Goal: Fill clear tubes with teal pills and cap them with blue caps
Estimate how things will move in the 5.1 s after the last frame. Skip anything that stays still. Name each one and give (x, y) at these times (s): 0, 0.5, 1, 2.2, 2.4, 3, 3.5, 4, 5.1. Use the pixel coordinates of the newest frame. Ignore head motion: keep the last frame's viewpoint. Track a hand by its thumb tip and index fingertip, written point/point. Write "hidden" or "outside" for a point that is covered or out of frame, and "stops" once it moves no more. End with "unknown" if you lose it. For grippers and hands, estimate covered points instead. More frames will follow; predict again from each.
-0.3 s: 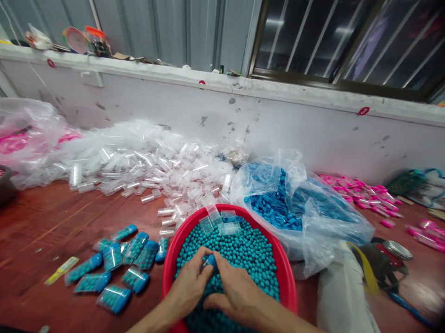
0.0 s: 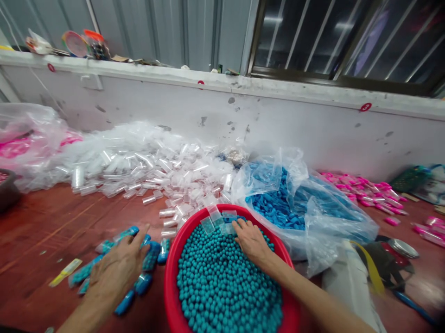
clear tube of teal pills with blue cap: (181, 265) (124, 269) stops
clear plastic tube: (229, 228) (224, 263) (225, 274) (221, 256) (224, 256) (223, 258) (224, 259) (226, 262) hidden
blue cap: hidden hidden hidden hidden (231, 243) (228, 250) (227, 253) (226, 249) hidden
left hand: (147, 240)/(148, 227) (212, 269)/(221, 267) (223, 275)/(223, 281) (233, 252)/(228, 255) (231, 251)/(228, 255) (230, 254)/(223, 236) (229, 258)/(228, 248) (231, 254)/(230, 242) (250, 216)/(251, 211)
right hand: (239, 235)/(233, 224) (232, 266)/(227, 269) (235, 224)/(233, 226) (249, 245)/(243, 246) (240, 247)/(232, 241) (234, 256)/(229, 263) (236, 250)/(230, 236) (218, 281)/(220, 243) (271, 199)/(270, 198)

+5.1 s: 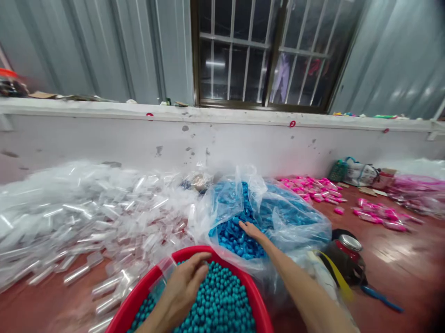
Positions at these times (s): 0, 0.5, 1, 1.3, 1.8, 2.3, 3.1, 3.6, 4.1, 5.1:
bunch of blue caps: (243, 236) (235, 236) (230, 232) (212, 266) (211, 280) (211, 285) stops
blue cap: hidden hidden hidden hidden hidden outside (206, 315) (187, 331) outside outside
left hand: (206, 265)/(210, 256) (229, 227)/(227, 223) (229, 219)/(229, 222) (207, 258)/(209, 247) outside/(143, 318) outside outside outside/(189, 332) outside/(181, 316) outside/(186, 332)
right hand: (238, 224)/(237, 223) (236, 222)/(232, 236) unknown

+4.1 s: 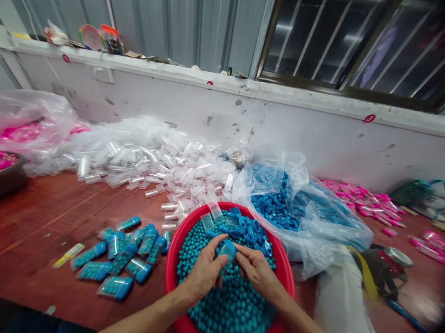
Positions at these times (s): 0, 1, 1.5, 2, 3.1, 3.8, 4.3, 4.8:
clear plastic tube: (226, 256) (230, 259) (225, 266) hidden hidden hidden hidden hidden
blue cap: (229, 247) (233, 252) (226, 259) hidden hidden hidden hidden hidden
clear plastic tube: (207, 222) (207, 222) (207, 222) (207, 222) (226, 243) (226, 249) (225, 254) (228, 251)
left hand: (229, 256)/(226, 237) (231, 263)/(232, 245) (232, 260)/(236, 255) unknown
right hand: (235, 254)/(223, 252) (225, 280)/(230, 234) (219, 291)/(226, 236) (225, 253)/(220, 245) (239, 269)/(238, 268) (240, 259)/(235, 261) (244, 247)/(236, 235) (238, 248)/(227, 252)

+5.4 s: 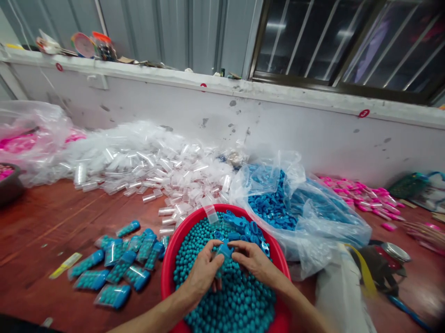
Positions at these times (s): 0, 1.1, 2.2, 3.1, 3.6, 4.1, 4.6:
clear plastic tube: (211, 215) (211, 215) hidden (226, 254) (208, 270) (217, 265) (226, 259)
clear plastic tube: hidden hidden hidden hidden (222, 223) (205, 229) (205, 229)
left hand: (225, 253)/(224, 246) (227, 257)/(229, 250) (204, 238)/(218, 223) (217, 266)/(225, 250) (201, 274)/(206, 268) unknown
right hand: (231, 255)/(227, 251) (216, 288)/(219, 252) (211, 243)/(208, 226) (227, 260)/(232, 270) (226, 236)/(223, 229) (239, 243)/(236, 234) (248, 262)/(245, 263)

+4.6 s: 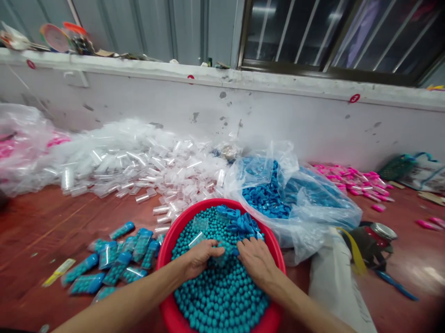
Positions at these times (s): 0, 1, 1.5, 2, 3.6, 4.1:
clear plastic tube: (221, 253) (210, 260) (210, 263) (207, 260) hidden hidden
blue cap: (235, 251) (219, 247) (214, 252) (211, 251) hidden hidden
left hand: (228, 251)/(224, 251) (219, 260)/(220, 253) (215, 256)/(218, 245) (215, 255)/(217, 250) unknown
right hand: (244, 253)/(241, 255) (224, 255)/(215, 246) (225, 260)/(213, 256) (223, 262)/(211, 260) (204, 249)/(201, 235) (233, 229)/(227, 224)

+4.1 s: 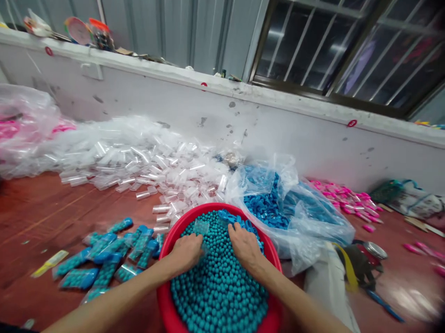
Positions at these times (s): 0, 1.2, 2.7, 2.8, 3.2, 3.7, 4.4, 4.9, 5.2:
clear plastic tube: (202, 250) (225, 256) (221, 257) (222, 258) (210, 255) hidden hidden hidden hidden
blue cap: hidden (232, 245) (222, 247) (223, 248) (210, 251) hidden hidden hidden hidden
clear plastic tube: (202, 227) (202, 227) (202, 227) (202, 227) (202, 227) (202, 227) (212, 261) (213, 262) (220, 259)
blue cap: hidden hidden hidden hidden hidden hidden (241, 250) (225, 248) (227, 258)
left hand: (202, 251)/(202, 248) (232, 253)/(229, 253) (226, 256)/(227, 241) (226, 256)/(228, 242) (209, 256)/(213, 248) unknown
right hand: (236, 235)/(229, 229) (237, 248)/(229, 242) (211, 282)/(219, 239) (212, 277)/(219, 241) (205, 293)/(211, 246) (215, 222)/(210, 223) (247, 252)/(235, 249) (231, 252)/(229, 251) (234, 262)/(231, 262)

